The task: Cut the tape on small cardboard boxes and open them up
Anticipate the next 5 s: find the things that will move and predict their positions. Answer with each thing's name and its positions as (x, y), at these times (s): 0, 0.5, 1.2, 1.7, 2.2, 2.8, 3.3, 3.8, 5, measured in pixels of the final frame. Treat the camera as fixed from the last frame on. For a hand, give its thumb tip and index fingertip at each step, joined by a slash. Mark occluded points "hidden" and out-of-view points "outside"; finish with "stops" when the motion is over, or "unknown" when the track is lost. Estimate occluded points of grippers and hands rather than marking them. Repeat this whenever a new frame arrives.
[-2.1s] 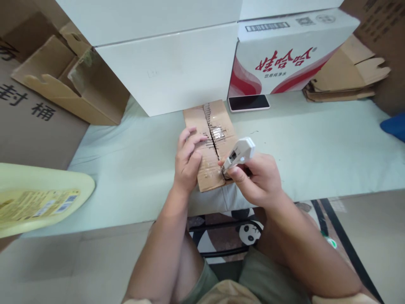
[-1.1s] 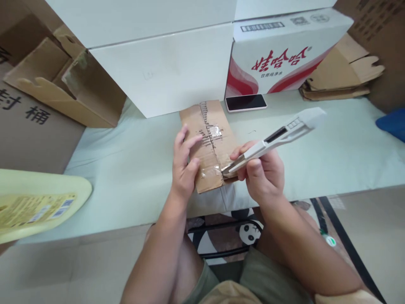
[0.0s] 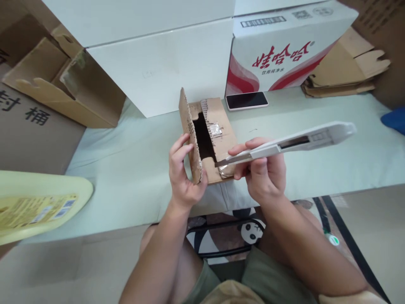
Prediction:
small brown cardboard box: (209, 141) (210, 143) (205, 142) (208, 139) (184, 137) (184, 124) (214, 126) (209, 131) (212, 148)
white utility knife: (288, 144) (308, 165) (248, 180) (269, 182) (263, 165) (228, 165) (224, 172) stops
left hand: (209, 174)/(194, 146) (211, 179)/(199, 149) (200, 177)/(188, 150) (198, 174)/(183, 148) (148, 160)/(154, 140) (150, 150)/(159, 144) (183, 152)/(170, 143) (167, 145)/(177, 147) (180, 169)/(186, 182)
right hand: (256, 160)/(243, 151) (262, 170)/(251, 157) (220, 180)/(239, 172) (244, 159)/(257, 168) (242, 150)/(249, 150) (235, 160)/(223, 148) (235, 152)/(245, 129) (241, 147)/(247, 141) (265, 135)/(265, 139)

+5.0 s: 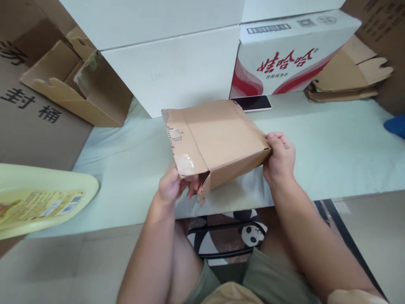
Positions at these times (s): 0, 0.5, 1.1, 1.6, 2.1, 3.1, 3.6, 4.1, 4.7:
small brown cardboard box: (216, 148) (213, 158) (202, 153) (196, 136) (207, 135) (206, 134) (280, 59) outside (371, 47)
right hand: (269, 137)/(269, 141) (266, 143)/(271, 140) (278, 129)/(271, 134) (260, 134)/(253, 135) (268, 128)/(256, 131) (258, 140)/(252, 135) (296, 133)/(291, 137) (401, 87)/outside (321, 111)/(321, 111)

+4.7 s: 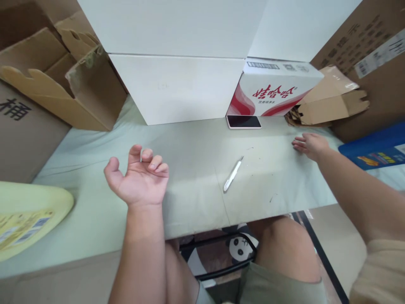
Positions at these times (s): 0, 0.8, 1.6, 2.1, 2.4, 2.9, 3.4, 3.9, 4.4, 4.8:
small brown cardboard box: (332, 95) (326, 98) (311, 110) (311, 110) (311, 110) (311, 110) (311, 110) (311, 110) hidden hidden
small brown cardboard box: (66, 86) (66, 86) (66, 86) (66, 86) (52, 114) (120, 130) (200, 171) (204, 171) (204, 168) (202, 162)
left hand: (106, 151)/(133, 149) (137, 145)/(148, 148) (97, 152)/(124, 155) (63, 171)/(83, 177) (51, 179)/(70, 184) unknown
right hand: (300, 135)/(300, 135) (300, 118)/(298, 112) unknown

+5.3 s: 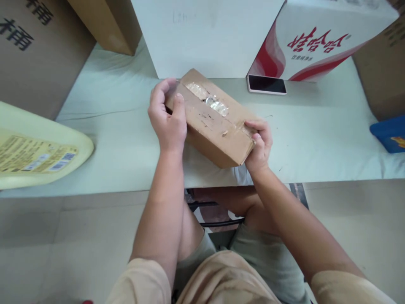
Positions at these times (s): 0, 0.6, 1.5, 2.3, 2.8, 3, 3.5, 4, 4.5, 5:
white utility knife: hidden hidden hidden (245, 149) (259, 138) (281, 118) (241, 117) (239, 132) (229, 133) (225, 135)
small brown cardboard box: (212, 118) (213, 122) (224, 120) (206, 149) (207, 150) (208, 151) (210, 155) stops
left hand: (179, 91)/(173, 81) (180, 98)/(186, 92) (169, 110)/(189, 138) (178, 122)/(182, 105) unknown
right hand: (254, 135)/(243, 126) (254, 135)/(241, 129) (232, 170)/(250, 128) (240, 150)/(243, 138) (252, 149)/(252, 144) (271, 130)/(271, 115) (202, 96)/(213, 101) (199, 115)/(198, 116) (194, 118)/(192, 116) (195, 123)/(192, 119)

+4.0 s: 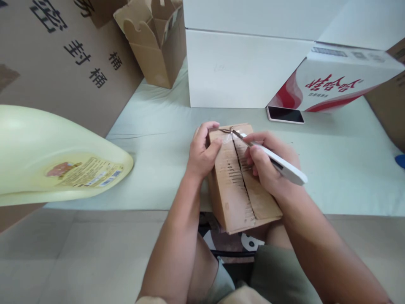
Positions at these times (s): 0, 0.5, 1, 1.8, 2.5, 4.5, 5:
white utility knife: (273, 159) (263, 159) (258, 160) (257, 163) (278, 169) hidden hidden
small brown cardboard box: (244, 179) (241, 179) (241, 180) (242, 179) (242, 180) (262, 165) (267, 148)
right hand: (248, 146)/(242, 145) (242, 148)/(237, 145) (242, 152)/(236, 147) (241, 153)/(236, 149) (248, 153)/(241, 156) (276, 211)/(275, 197) (266, 182)/(268, 174)

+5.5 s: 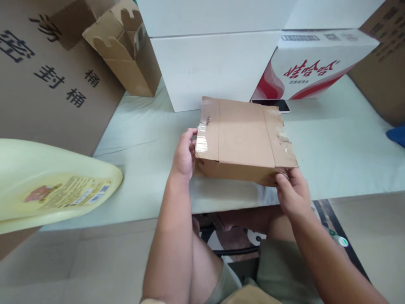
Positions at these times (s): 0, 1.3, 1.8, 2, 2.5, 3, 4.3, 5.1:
small brown cardboard box: (244, 141) (226, 142) (376, 115) outside (387, 27) stops
small brown cardboard box: (125, 51) (125, 51) (125, 51) (125, 51) (125, 51) (125, 51) (152, 117) (241, 140)
right hand: (274, 171)/(273, 166) (298, 168)/(296, 163) (348, 170)/(352, 184) outside (379, 81)/(391, 71) unknown

